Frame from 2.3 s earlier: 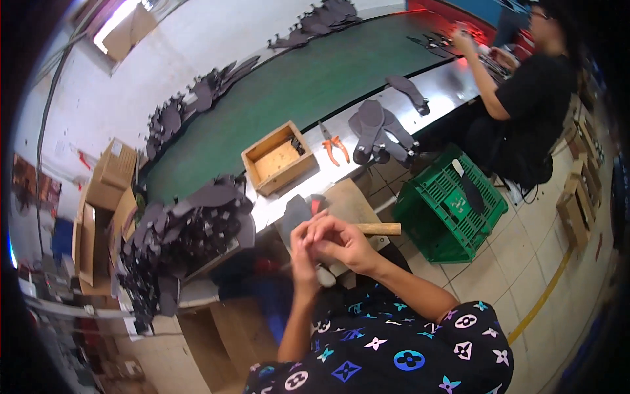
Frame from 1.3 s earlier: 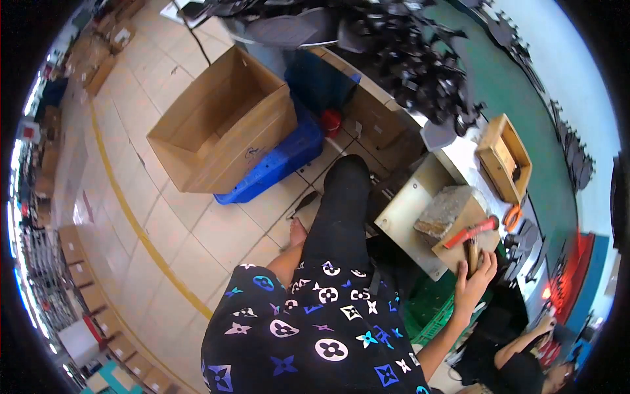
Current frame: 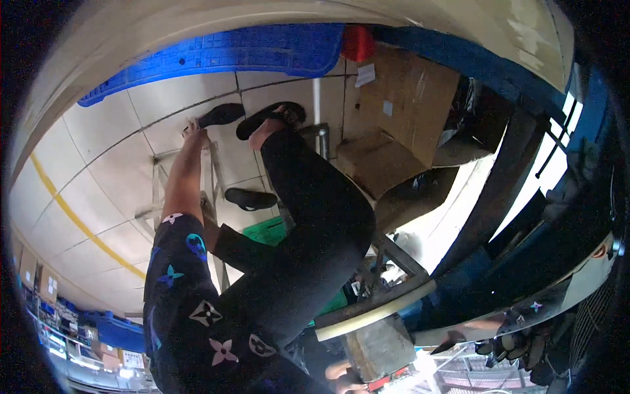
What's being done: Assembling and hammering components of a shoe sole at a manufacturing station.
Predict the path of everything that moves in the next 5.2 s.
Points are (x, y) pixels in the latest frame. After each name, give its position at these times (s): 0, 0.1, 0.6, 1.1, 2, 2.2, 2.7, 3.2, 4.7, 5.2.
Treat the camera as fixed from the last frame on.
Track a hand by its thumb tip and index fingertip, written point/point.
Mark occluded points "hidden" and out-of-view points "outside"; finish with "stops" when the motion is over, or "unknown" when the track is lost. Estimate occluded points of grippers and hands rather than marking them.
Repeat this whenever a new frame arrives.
red-headed hammer with wooden handle: (379, 381) (380, 381) (369, 373) (370, 349) (296, 373) (312, 369) (373, 383) (393, 375) (401, 357) (395, 364)
dark gray heeled shoe sole: (219, 116) (217, 115) (215, 111) (206, 174) (367, 372) (367, 372) (367, 372) (361, 360) (350, 347) (344, 344)
small black heel tip: hidden hidden hidden hidden hidden hidden (412, 380) (389, 376) hidden hidden
left hand: (204, 142)/(203, 129) (203, 140)/(202, 128) (201, 130)/(200, 117) (177, 196)/(191, 154) (436, 318)/(443, 308) (454, 300)/(454, 298) (406, 380)/(410, 380) (398, 362)/(414, 359) (389, 350)/(399, 344) (388, 346)/(398, 339)
right hand: (398, 356)/(412, 353) (398, 358)/(410, 354) (388, 360)/(397, 355) (363, 356)/(368, 354) (301, 366)/(292, 365) (313, 365)/(301, 365) (376, 385)/(382, 376) (383, 381)/(387, 372) (393, 361)/(404, 358) (386, 368)/(398, 368)

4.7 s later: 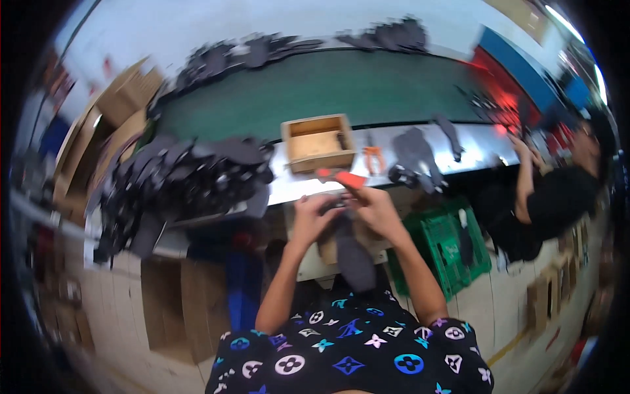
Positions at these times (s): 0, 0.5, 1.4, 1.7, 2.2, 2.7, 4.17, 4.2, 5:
red-headed hammer with wooden handle: (352, 189) (342, 205) (387, 209) (360, 211) (360, 210) (376, 204) (357, 236) stops
dark gray heeled shoe sole: (351, 248) (351, 252) (348, 251) (349, 252) (352, 252) (353, 252) (383, 315) (384, 316) hidden
small black heel tip: hidden hidden (336, 206) (337, 206) (338, 207) (339, 207) (377, 280) (375, 282) hidden
left hand: (340, 211)/(335, 201) (335, 215)/(330, 204) (334, 212)/(334, 204) (336, 215)/(336, 203) (345, 227)/(309, 181) (340, 227)/(333, 206) (376, 291)/(380, 303) (376, 290)/(379, 302) (326, 250)/(332, 248)
right hand: (351, 202)/(346, 189) (354, 212)/(346, 200) (384, 229)/(386, 206) (364, 237)/(366, 223) (368, 231)/(371, 222) (375, 222)/(377, 217) (381, 282)/(361, 278) (380, 284)/(362, 276) (339, 254)/(327, 234)

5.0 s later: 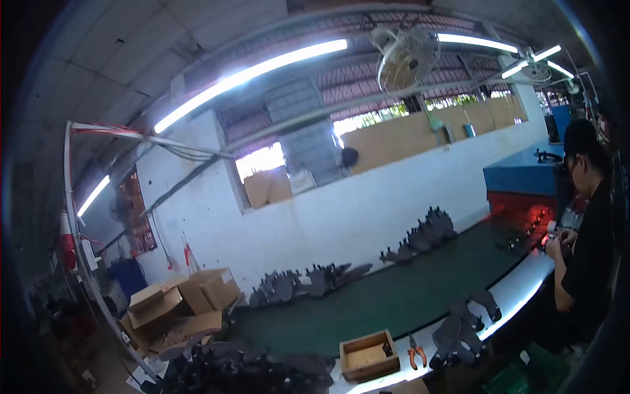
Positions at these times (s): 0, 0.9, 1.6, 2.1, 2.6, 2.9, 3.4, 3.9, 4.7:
red-headed hammer with wooden handle: outside outside outside outside outside outside (470, 375) (454, 379) (438, 377)
dark gray heeled shoe sole: (486, 302) (486, 302) (467, 302) (339, 393) outside stops
left hand: outside outside outside/(371, 389) outside/(339, 386) (383, 365)/(380, 358) (386, 347)/(380, 349) (385, 362)/(384, 354) outside outside/(397, 390)
right hand: outside (521, 371)/(521, 365) (468, 287)/(467, 293) outside/(425, 391) outside outside (449, 386)/(445, 385) outside outside

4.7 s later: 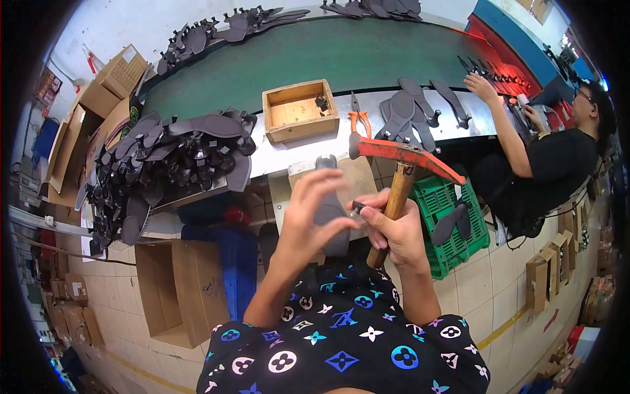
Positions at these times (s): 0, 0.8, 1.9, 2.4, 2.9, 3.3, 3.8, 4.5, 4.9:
red-headed hammer with wooden handle: (401, 184) (327, 166) (399, 179) (381, 172) (344, 210) stops
dark gray heeled shoe sole: (332, 210) (338, 224) (339, 223) (333, 257) (328, 300) (328, 291) (81, 134) hidden hidden
dark gray heeled shoe sole: (451, 101) (451, 101) (451, 101) (451, 101) (451, 101) (451, 101) (451, 101) (460, 106) (263, 185)
small black heel tip: (356, 208) hidden (329, 175) (334, 205) (350, 266) (338, 251) hidden hidden hidden
left hand: (352, 217)/(345, 186) (330, 180)/(325, 168) (333, 191)/(307, 146) (337, 222)/(332, 218) (350, 279)/(363, 292) (342, 271)/(330, 280) (71, 150)/(75, 162) (83, 164)/(75, 166) (273, 182)/(248, 166)
right hand: (364, 211)/(361, 207) (334, 177)/(333, 165) (376, 200)/(378, 186) (376, 189)/(376, 176) (361, 259)/(335, 262) (355, 256)/(329, 240) (436, 193)/(425, 191) (458, 117)/(463, 116) (285, 198)/(272, 168)

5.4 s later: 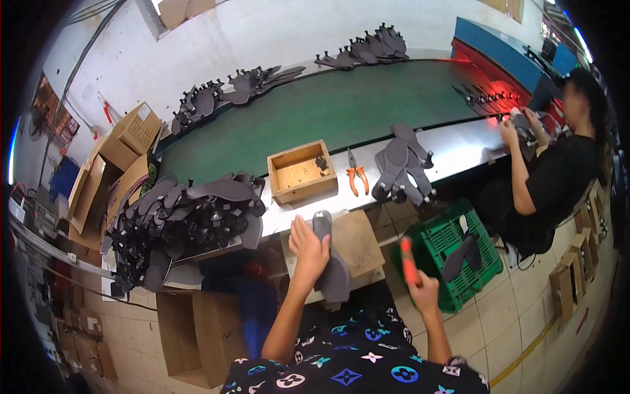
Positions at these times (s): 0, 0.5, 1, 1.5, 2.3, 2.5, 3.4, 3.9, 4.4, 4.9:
red-headed hammer with wooden handle: (411, 271) (436, 270) (408, 237) (378, 202) (332, 227) (357, 219) (357, 239) (340, 263) stops
dark gray heeled shoe sole: (331, 261) (324, 250) (324, 250) (324, 261) (341, 274) (341, 273) (347, 275) (323, 326) (314, 327) hidden
small black heel tip: hidden hidden (350, 253) (350, 224) (336, 228) (334, 229) (338, 263) (342, 292) (333, 292) hidden
left hand: (325, 237)/(303, 217) (319, 165)/(316, 162) (337, 264)/(341, 263) (328, 217)/(316, 200) (333, 235)/(330, 225) (333, 234)/(335, 224) (335, 246)/(327, 227) (346, 306)/(356, 313) (328, 300)/(339, 305) (94, 218)/(89, 220)
right hand: (408, 277)/(415, 280) (425, 268)/(422, 277) (368, 260)/(357, 246) (353, 226)/(355, 220) (342, 232)/(339, 223) (355, 241)/(355, 225) (360, 261)/(358, 247) (345, 294)/(338, 282) (353, 292)/(333, 284) (435, 192)/(433, 190)

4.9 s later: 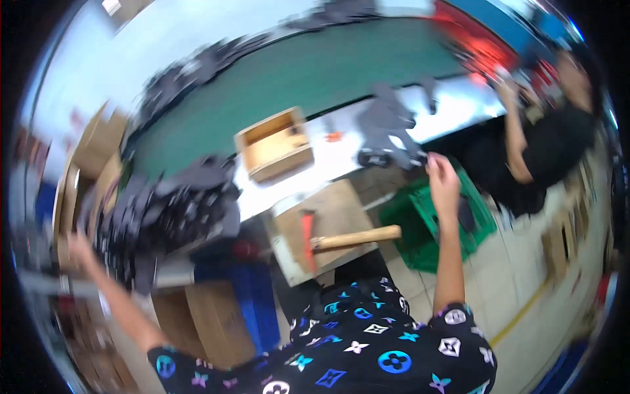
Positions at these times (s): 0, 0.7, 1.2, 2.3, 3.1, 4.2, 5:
red-headed hammer with wooden handle: (335, 241) (335, 241) (444, 265) (375, 180) (416, 242) (364, 193) (353, 219)
dark gray heeled shoe sole: (430, 96) (244, 227) (331, 243) (314, 263) (314, 263) (337, 250) (342, 248)
small black heel tip: hidden hidden hidden (324, 200) (349, 265) (327, 201) hidden
left hand: (91, 216)/(87, 219) (287, 218)/(265, 203) (320, 180)/(305, 157) (297, 196)/(312, 180) (340, 276)/(312, 244) (325, 206)/(325, 196) (335, 226)/(327, 197)
right hand: (442, 163)/(439, 159) (315, 243)/(300, 212) (426, 266)/(429, 264) (335, 204)/(332, 182) (357, 278)/(357, 254) (355, 218)/(353, 208) (357, 245)/(368, 244)

